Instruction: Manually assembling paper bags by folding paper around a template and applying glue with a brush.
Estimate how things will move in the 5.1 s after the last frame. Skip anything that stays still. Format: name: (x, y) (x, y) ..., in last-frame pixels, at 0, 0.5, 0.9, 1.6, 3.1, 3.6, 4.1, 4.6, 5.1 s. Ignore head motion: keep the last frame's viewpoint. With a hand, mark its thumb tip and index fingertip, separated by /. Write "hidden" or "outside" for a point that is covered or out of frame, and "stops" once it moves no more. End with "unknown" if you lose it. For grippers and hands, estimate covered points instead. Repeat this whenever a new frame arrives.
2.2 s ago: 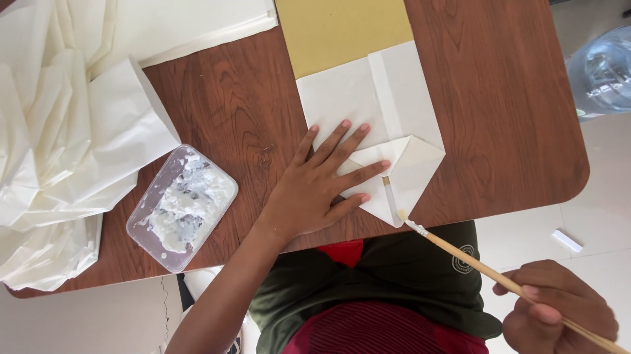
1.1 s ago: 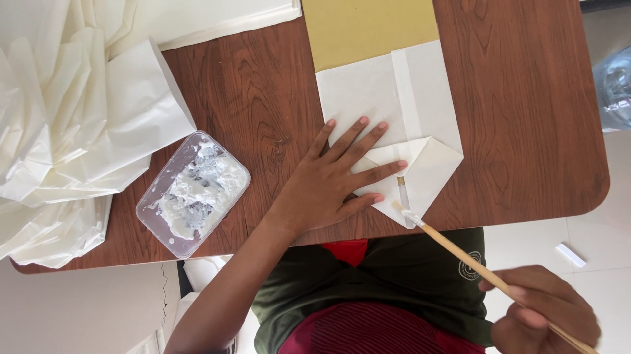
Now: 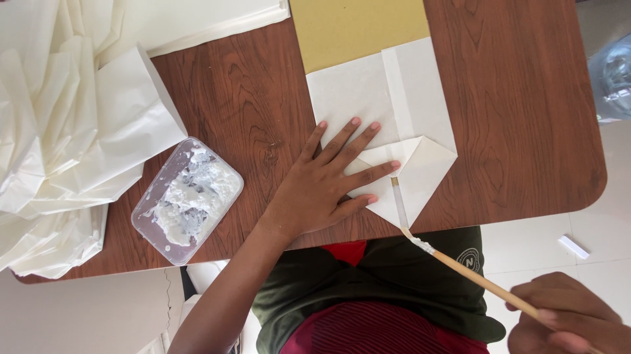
wooden glue brush: (508, 296) (436, 165) (199, 129) (195, 139) stops
white paper bag: (384, 128) (360, 136) (384, 139) (340, 158) (369, 160) (368, 160) (367, 156) stops
left hand: (377, 195)/(399, 161) (368, 232)/(369, 186) (375, 243)/(380, 207) (346, 226)/(356, 213) (352, 229)/(347, 232) (360, 216)/(352, 216) (357, 204)/(352, 209) (357, 205)/(352, 210) (360, 206)/(352, 175)
right hand: (571, 334)/(540, 312) (497, 162)/(484, 189) (169, 126)/(193, 132) (481, 158)/(472, 152) (397, 228)/(401, 233) (397, 216)/(400, 223) (395, 211)/(401, 218) (392, 210)/(401, 219) (371, 202)/(387, 174)

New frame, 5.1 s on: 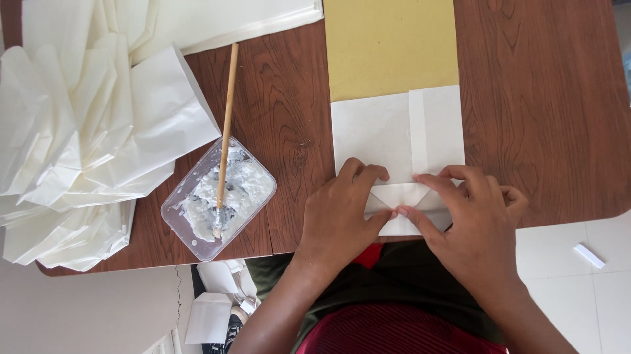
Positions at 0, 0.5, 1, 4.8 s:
white paper bag: (398, 160) (402, 162) (401, 170) outside
yellow cardboard template: (392, 54) (392, 54) (392, 54) (472, 100)
left hand: (390, 213)/(383, 182) (387, 221)/(382, 185) (380, 247)/(376, 225) (86, 176)/(67, 173)
right hand: (402, 209)/(419, 181) (408, 215)/(426, 174) (412, 244)/(428, 234) (515, 180)/(544, 152)

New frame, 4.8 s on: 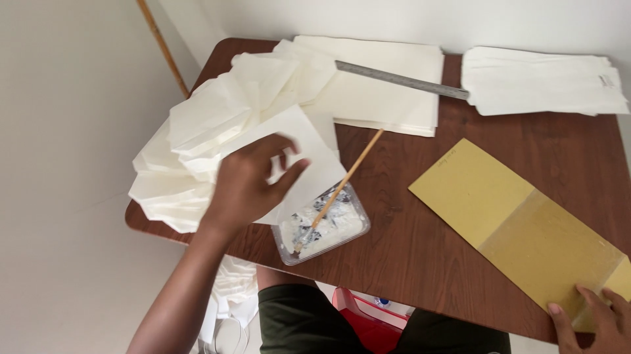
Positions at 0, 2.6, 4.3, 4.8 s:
yellow cardboard template: (523, 231) (536, 239) hidden (546, 235)
white paper sheet: hidden outside (509, 287) (436, 241)
left hand: (302, 161)/(295, 155) outside outside outside
right hand: (553, 307)/(580, 291) (546, 307)/(611, 305) unknown

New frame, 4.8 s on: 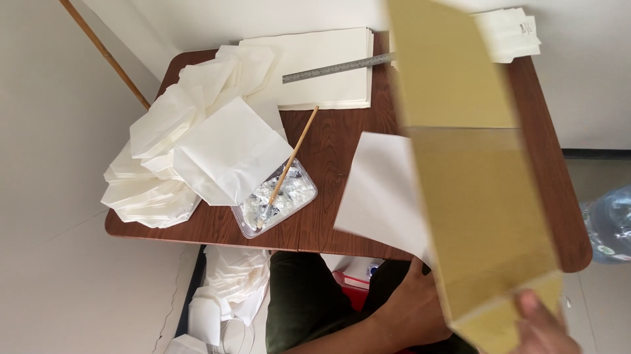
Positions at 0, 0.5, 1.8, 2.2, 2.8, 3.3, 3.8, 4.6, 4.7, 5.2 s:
yellow cardboard template: (471, 167) (389, 191) (430, 141) (427, 139) (418, 146) (420, 145) (414, 142) (423, 149) (423, 148) (430, 151)
white paper sheet: (386, 195) hidden (403, 241) (433, 250) (431, 242) stops
right hand: (534, 297)/(523, 275) (448, 276)/(452, 223) (425, 193)/(448, 171) (439, 202)/(494, 165) (446, 225)/(449, 191) (448, 227)/(454, 202) (443, 236)/(450, 192) (453, 226)/(463, 206) (453, 226)/(463, 206) (453, 229)/(460, 211)

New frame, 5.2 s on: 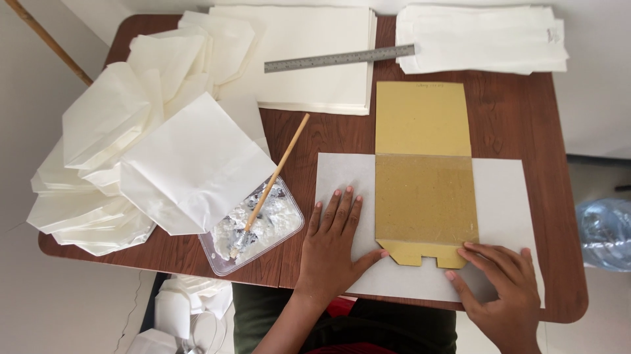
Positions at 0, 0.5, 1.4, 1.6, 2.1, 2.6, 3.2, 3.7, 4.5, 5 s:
white paper sheet: (424, 278) (424, 278) (438, 287) (420, 229) (422, 227) (423, 228) (422, 226) (422, 226) (429, 229) (433, 217)
left hand: (388, 250)/(359, 195) (320, 303)/(330, 309) (410, 317)/(407, 316) (445, 300)/(428, 307) (426, 291)/(443, 272) (407, 251)/(417, 200) (411, 248)/(417, 186) (414, 247)/(419, 185) (410, 226)/(417, 184) (412, 228)/(418, 185)
right hand: (451, 271)/(462, 253) (448, 266)/(451, 259) (458, 267)/(457, 264) (461, 270)/(464, 258) (444, 279)/(443, 256) (454, 279)/(449, 250) (466, 277)/(457, 250) (470, 282)/(459, 252) (377, 329)/(362, 301) (367, 306)/(355, 259)

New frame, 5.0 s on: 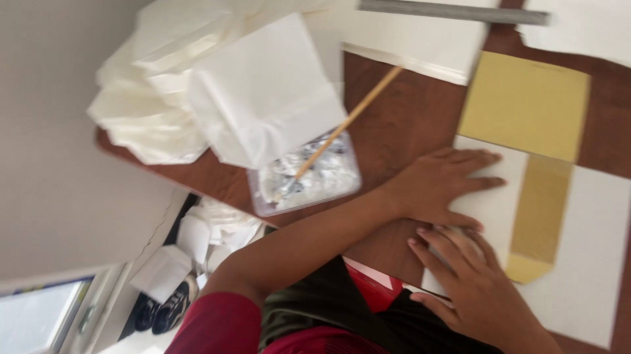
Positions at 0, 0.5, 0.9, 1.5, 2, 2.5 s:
white paper sheet: (498, 221) (505, 224) (509, 223) (505, 222) (513, 226) (509, 227)
left hand: (481, 226)/(504, 182) (485, 222)/(510, 174) (489, 234)/(513, 172) (489, 231)/(514, 169) (498, 232)/(524, 171) (495, 232)/(523, 171)
right hand: (412, 294)/(413, 243) outside/(418, 277) (521, 297)/(540, 253) (512, 300)/(525, 252) (513, 309)/(529, 258) (431, 315)/(439, 267)

